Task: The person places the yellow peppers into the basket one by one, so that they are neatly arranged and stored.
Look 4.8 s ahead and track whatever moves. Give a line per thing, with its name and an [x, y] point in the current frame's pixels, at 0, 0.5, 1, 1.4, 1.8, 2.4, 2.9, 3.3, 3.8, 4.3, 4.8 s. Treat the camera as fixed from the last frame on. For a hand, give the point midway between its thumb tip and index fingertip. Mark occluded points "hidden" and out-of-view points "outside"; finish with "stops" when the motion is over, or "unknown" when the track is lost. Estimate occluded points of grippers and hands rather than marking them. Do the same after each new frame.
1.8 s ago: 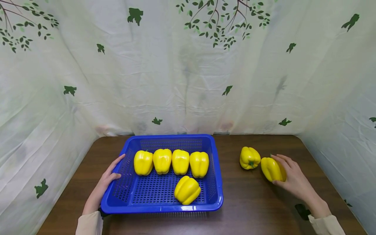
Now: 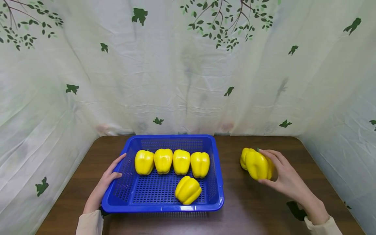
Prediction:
yellow bell pepper: [258, 166] [236, 162] [209, 162] [186, 163] [165, 166] [148, 171] [141, 180] [137, 183] [136, 187] stops
right hand: [253, 166] [232, 163] [205, 162] [183, 163] [161, 166] [143, 170] [138, 177] [135, 181] [134, 187] [133, 187] [130, 187]

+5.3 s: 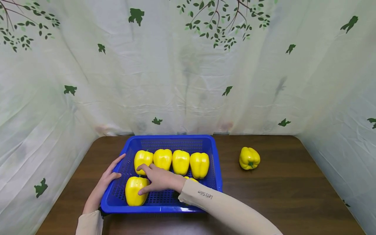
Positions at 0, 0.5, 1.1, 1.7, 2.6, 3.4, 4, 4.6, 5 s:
yellow bell pepper: [250, 158] [250, 158] [250, 158] [248, 158] [245, 163] [243, 165] [243, 167] [244, 162] [239, 153]
right hand: [132, 181] [148, 161] [209, 140] [243, 151] [246, 166] [241, 166] [240, 166] [241, 162] [236, 155]

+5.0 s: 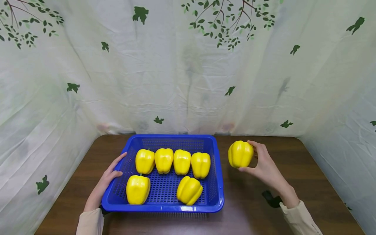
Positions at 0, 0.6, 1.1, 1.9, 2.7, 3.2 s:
yellow bell pepper: [241, 154] [216, 152] [192, 156] [165, 175] [161, 184] [160, 187]
right hand: [238, 155] [214, 153] [188, 155] [160, 174] [155, 183] [152, 186]

